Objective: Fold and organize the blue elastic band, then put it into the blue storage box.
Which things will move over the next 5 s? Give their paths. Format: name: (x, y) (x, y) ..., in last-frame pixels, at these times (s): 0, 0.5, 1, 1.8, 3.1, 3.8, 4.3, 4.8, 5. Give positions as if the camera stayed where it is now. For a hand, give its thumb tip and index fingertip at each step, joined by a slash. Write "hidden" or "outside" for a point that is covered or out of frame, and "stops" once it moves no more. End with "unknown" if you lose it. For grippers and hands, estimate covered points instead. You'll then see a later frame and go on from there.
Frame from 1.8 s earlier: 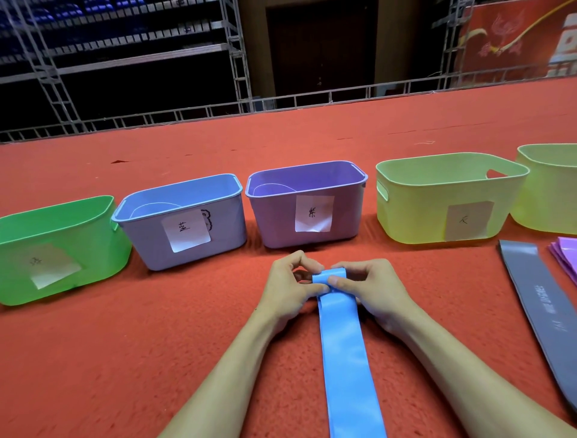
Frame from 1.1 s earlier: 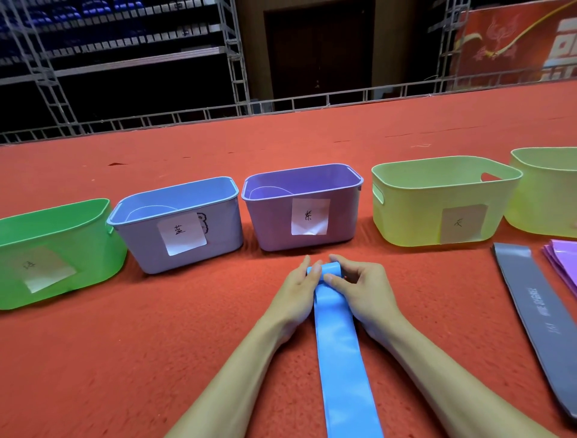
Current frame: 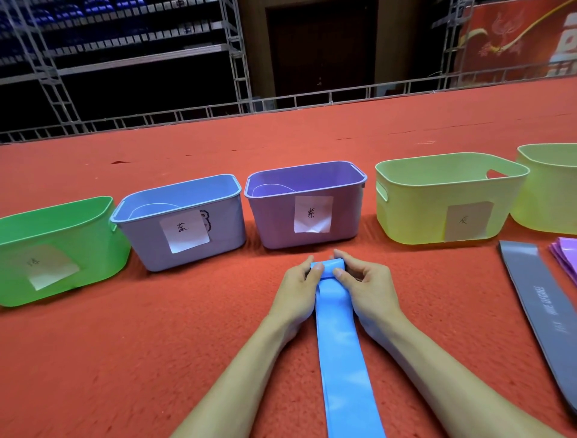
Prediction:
blue elastic band: (339, 345) (337, 341) (335, 336) (336, 331) (330, 318) (332, 314) (330, 311) (331, 304) (332, 305)
left hand: (325, 259)/(321, 254) (321, 273)/(320, 250) (322, 276)/(322, 249) (328, 264)/(321, 249) (324, 282)/(325, 258) (323, 268)/(326, 262) (325, 269)/(325, 263) (327, 278)/(321, 261) (327, 282)/(323, 264)
right hand: (334, 274)/(334, 253) (327, 276)/(330, 256) (320, 277)/(333, 250) (328, 275)/(333, 257) (330, 266)/(331, 254) (329, 279)/(334, 260) (330, 282)/(333, 257) (332, 266)/(332, 253) (331, 269)/(332, 255)

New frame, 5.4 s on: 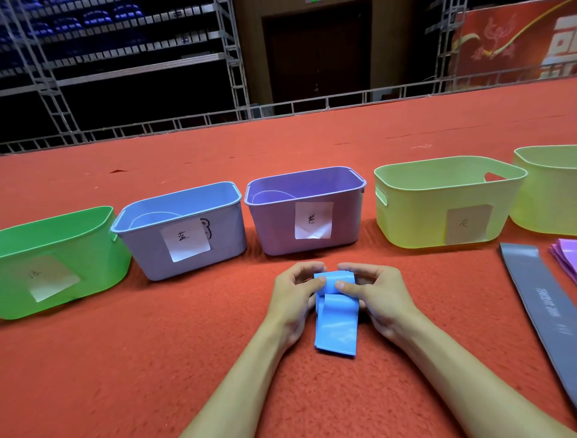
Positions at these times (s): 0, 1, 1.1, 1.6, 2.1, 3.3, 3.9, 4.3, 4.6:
blue elastic band: (337, 311) (333, 304) (334, 304) (336, 304) (338, 301) (338, 295) (337, 291) (336, 288) (335, 287)
left hand: (324, 283)/(326, 268) (327, 290)/(323, 270) (326, 292)/(323, 272) (323, 278)/(326, 270) (328, 281)/(327, 272) (334, 291)/(330, 272) (332, 288)/(327, 274) (334, 296)/(328, 271) (337, 307)/(328, 272)
right hand: (334, 287)/(335, 266) (332, 274)/(331, 262) (332, 277)/(332, 265) (333, 289)/(334, 268) (336, 295)/(336, 267) (335, 295)/(333, 270) (338, 299)/(335, 264) (337, 284)/(334, 270) (338, 297)/(336, 273)

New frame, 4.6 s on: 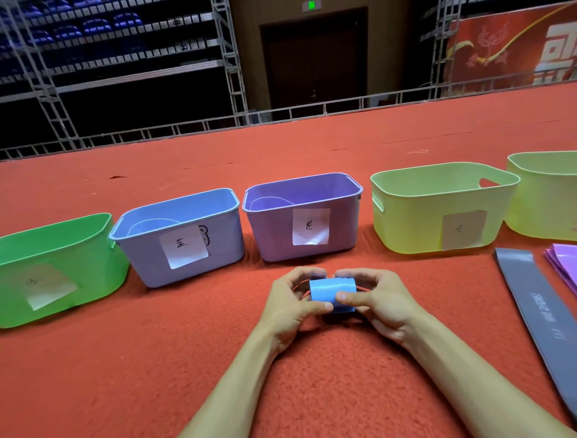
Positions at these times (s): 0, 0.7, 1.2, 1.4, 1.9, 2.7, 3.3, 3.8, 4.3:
blue elastic band: (333, 293) (333, 290) (328, 290) (328, 291) (330, 294) (335, 302) (337, 303) stops
left hand: (334, 313)/(326, 278) (333, 303)/(324, 281) (329, 311)/(320, 282) (328, 312)/(320, 283) (329, 316)/(322, 285) (334, 323)/(329, 292) (329, 317)/(327, 291) (330, 318)/(324, 295) (326, 321)/(325, 296)
right hand: (335, 303)/(334, 278) (341, 320)/(336, 281) (333, 306)/(330, 276) (331, 306)/(330, 270) (333, 311)/(330, 283) (339, 321)/(334, 296) (342, 321)/(338, 296) (342, 318)/(337, 294) (345, 320)/(339, 298)

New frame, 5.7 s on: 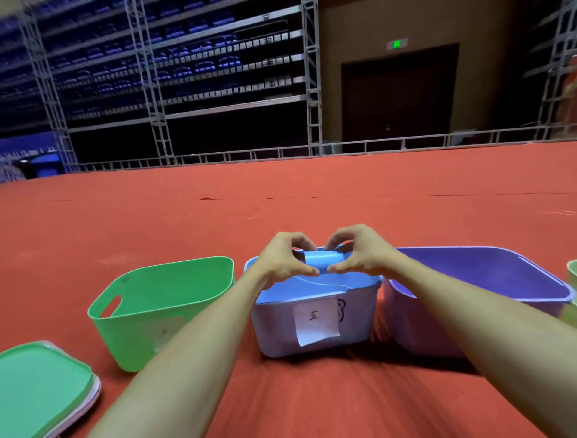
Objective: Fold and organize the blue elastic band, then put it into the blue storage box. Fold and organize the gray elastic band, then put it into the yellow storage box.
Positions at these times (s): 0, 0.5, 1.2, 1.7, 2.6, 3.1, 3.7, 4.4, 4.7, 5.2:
blue elastic band: (323, 261) (310, 291) hidden hidden hidden hidden hidden hidden hidden hidden
left hand: (319, 276)/(314, 256) (310, 291)/(307, 272) (450, 402)/(440, 383) outside outside outside outside outside outside outside
right hand: (332, 270)/(327, 254) (317, 284)/(315, 269) (560, 411)/(539, 378) outside outside outside outside outside (563, 425)/(567, 409) outside/(567, 436)

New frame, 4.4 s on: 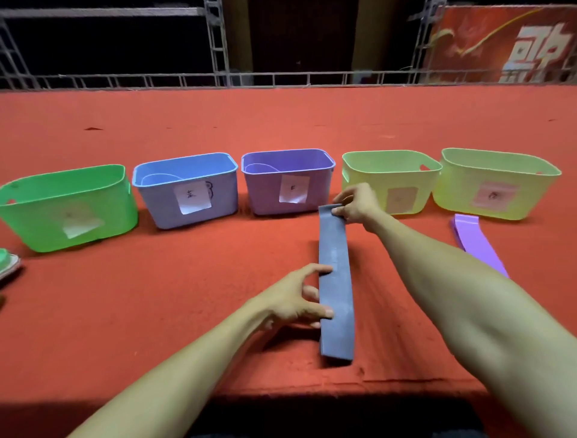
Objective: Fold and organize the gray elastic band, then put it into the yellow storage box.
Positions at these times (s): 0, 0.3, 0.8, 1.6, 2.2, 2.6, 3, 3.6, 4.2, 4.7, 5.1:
gray elastic band: (335, 280) (321, 280) (322, 290) stops
left hand: (331, 316)/(335, 272) (319, 314)/(320, 275) (320, 326)/(324, 290) (325, 304)/(321, 285) (305, 234)/(305, 228) (305, 234)/(307, 233) (306, 234)/(307, 232) (307, 239)/(308, 234) (307, 243)/(310, 241) (309, 231)/(308, 236) (309, 239)/(313, 239)
right hand: (333, 216)/(334, 208) (317, 227)/(320, 220) (315, 239)/(318, 231) (314, 243)/(322, 235) (313, 242)/(321, 236) (314, 241)/(322, 236) (315, 234)/(320, 235) (317, 239)/(314, 235) (318, 244)/(313, 237) stops

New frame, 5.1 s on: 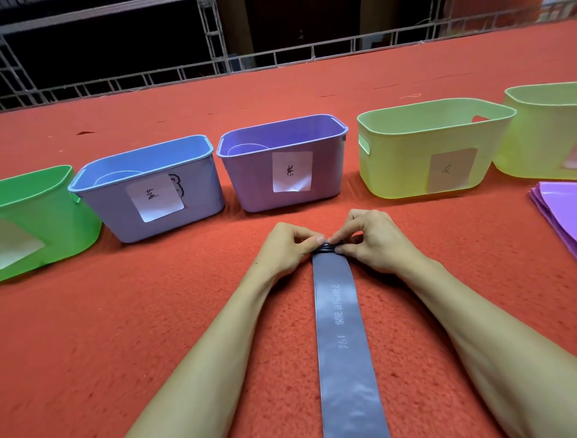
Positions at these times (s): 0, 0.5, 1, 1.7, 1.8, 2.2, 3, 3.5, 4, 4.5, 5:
left hand: (321, 239)/(326, 238) (326, 244)/(332, 238) (324, 246)/(328, 240) (325, 257)/(329, 244) (325, 256)/(328, 244) (326, 254)/(325, 242) (325, 255)/(322, 242) (322, 257)/(323, 242) (322, 255)/(321, 242) (322, 253)/(318, 243) (319, 244)/(322, 241)
right hand: (333, 248)/(325, 240) (329, 239)/(327, 232) (327, 247)/(322, 242) (330, 256)/(327, 244) (329, 255)/(326, 244) (329, 251)/(321, 246) (327, 254)/(323, 238) (328, 258)/(324, 242) (327, 258)/(324, 240) (324, 247)/(317, 238) (327, 258)/(319, 240)

